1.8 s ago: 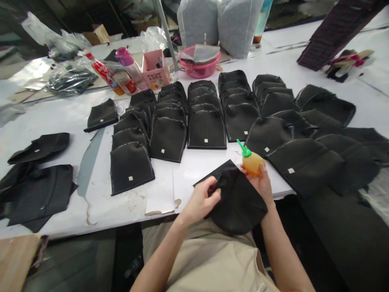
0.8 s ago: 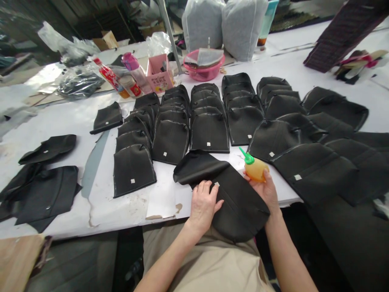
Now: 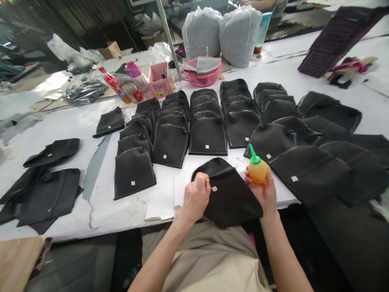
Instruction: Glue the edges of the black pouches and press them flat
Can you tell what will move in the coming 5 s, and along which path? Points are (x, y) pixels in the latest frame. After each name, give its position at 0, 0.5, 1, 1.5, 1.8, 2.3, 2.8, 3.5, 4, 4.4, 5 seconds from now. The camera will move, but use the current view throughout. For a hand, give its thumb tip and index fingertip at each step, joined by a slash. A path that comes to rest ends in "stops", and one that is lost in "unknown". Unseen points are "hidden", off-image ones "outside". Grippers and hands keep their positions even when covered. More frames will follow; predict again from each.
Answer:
black pouch: (228, 194) (198, 194) (201, 194) (197, 192) (197, 192) (197, 192) (195, 193) (194, 193) (197, 194) stops
yellow glue bottle with green nozzle: (255, 170) (257, 170) (251, 173) (233, 177) (217, 177) (221, 176) (216, 174) (222, 169) (241, 174) (229, 168) (226, 165)
left hand: (207, 180)/(208, 182) (199, 170)/(195, 166) (197, 176)/(197, 169) (224, 227)/(223, 225) (216, 217)/(222, 221) (215, 216)/(214, 216) (202, 217)/(204, 218) (218, 239)/(219, 243) (203, 180)/(204, 172) (209, 180)/(205, 167) (208, 181)/(205, 167)

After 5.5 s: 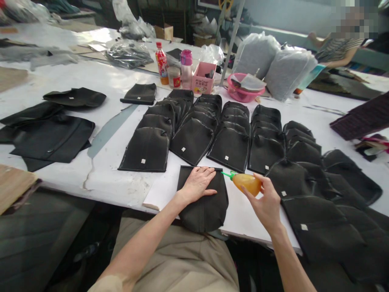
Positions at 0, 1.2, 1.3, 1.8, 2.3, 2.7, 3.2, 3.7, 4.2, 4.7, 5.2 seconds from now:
yellow glue bottle with green nozzle: (246, 184) (250, 193) (250, 191) (248, 188) (252, 194) (254, 201) (257, 211) (259, 218) (260, 226) (262, 237) (262, 248)
right hand: (242, 185)/(252, 175) (246, 195)/(257, 184) (246, 193)/(257, 182) (246, 189)/(255, 180) (249, 196)/(258, 185) (251, 203)/(261, 192) (255, 214)/(264, 201) (256, 221)/(266, 208) (258, 231)/(268, 216) (261, 242)/(270, 226) (262, 254)/(271, 236)

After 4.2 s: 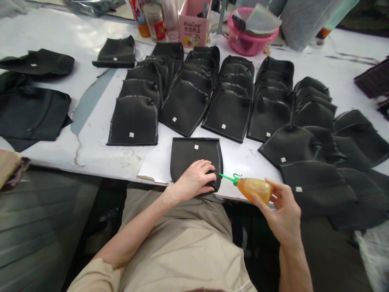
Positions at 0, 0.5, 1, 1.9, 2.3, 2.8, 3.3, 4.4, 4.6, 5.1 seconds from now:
yellow glue bottle with green nozzle: (254, 190) (255, 199) (254, 208) (278, 202) (269, 200) (263, 203) (259, 206) (258, 203) (256, 205) (253, 208)
left hand: (212, 188)/(212, 181) (211, 187)/(212, 181) (212, 187)/(213, 181) (222, 177)/(219, 172) (223, 176)/(219, 171) (223, 176)/(219, 171) (223, 174)/(219, 170) (223, 170)/(219, 166) (223, 169)/(219, 165) (224, 168)/(220, 162)
right hand: (251, 194)/(263, 181) (253, 203)/(264, 190) (254, 212)/(264, 198) (296, 203)/(270, 189) (271, 202)/(273, 189) (258, 205)/(277, 196) (255, 211)/(271, 205) (251, 209)/(272, 200) (249, 209)/(270, 200) (246, 214)/(266, 203)

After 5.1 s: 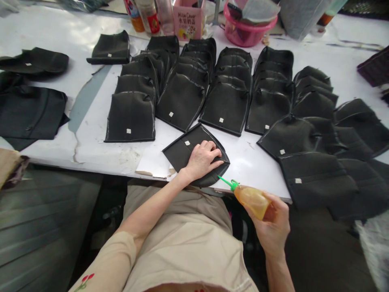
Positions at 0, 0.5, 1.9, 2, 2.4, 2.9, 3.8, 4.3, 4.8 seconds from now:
black pouch: (198, 156) (197, 156) (201, 152) (201, 152) (201, 152) (201, 152) (210, 158) stops
yellow glue bottle with green nozzle: (251, 200) (250, 201) (245, 202) (243, 203) (241, 201) (241, 200) (281, 202) (265, 207) (258, 209)
left hand: (222, 162)/(219, 157) (209, 181)/(215, 163) (211, 177)/(216, 164) (211, 174)/(216, 164) (211, 174)/(217, 164) (211, 172)/(216, 164) (223, 175)/(223, 159) stops
right hand: (245, 206)/(264, 195) (244, 206)/(263, 195) (239, 206)/(256, 195) (237, 207)/(254, 195) (236, 206)/(253, 194) (237, 203)/(253, 192) (283, 205)/(288, 195) (257, 210)/(281, 203) (255, 213)/(271, 208)

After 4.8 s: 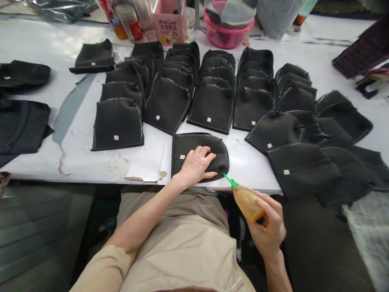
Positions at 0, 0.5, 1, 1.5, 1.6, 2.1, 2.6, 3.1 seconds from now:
yellow glue bottle with green nozzle: (247, 203) (249, 206) (249, 205) (238, 206) (235, 206) (228, 206) (220, 204) (210, 202)
left hand: (214, 172)/(214, 156) (214, 172)/(213, 156) (214, 170)/(214, 156) (214, 170)/(213, 157) (214, 171)/(213, 157) (216, 169)/(213, 156) (197, 159)/(199, 155) (176, 165)/(171, 166)
right hand: (246, 207)/(258, 200) (246, 210)/(260, 203) (242, 209)/(259, 201) (232, 212)/(250, 202) (229, 213)/(247, 203) (224, 214)/(240, 202) (217, 212)/(231, 199) (207, 209)/(218, 195)

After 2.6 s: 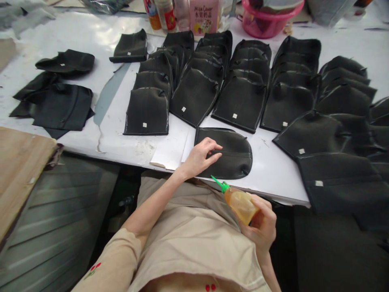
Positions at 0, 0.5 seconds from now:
yellow glue bottle with green nozzle: (240, 204) (230, 200)
left hand: (220, 155)/(222, 151) (196, 158)/(192, 158)
right hand: (235, 211)/(254, 201) (225, 206)/(240, 195)

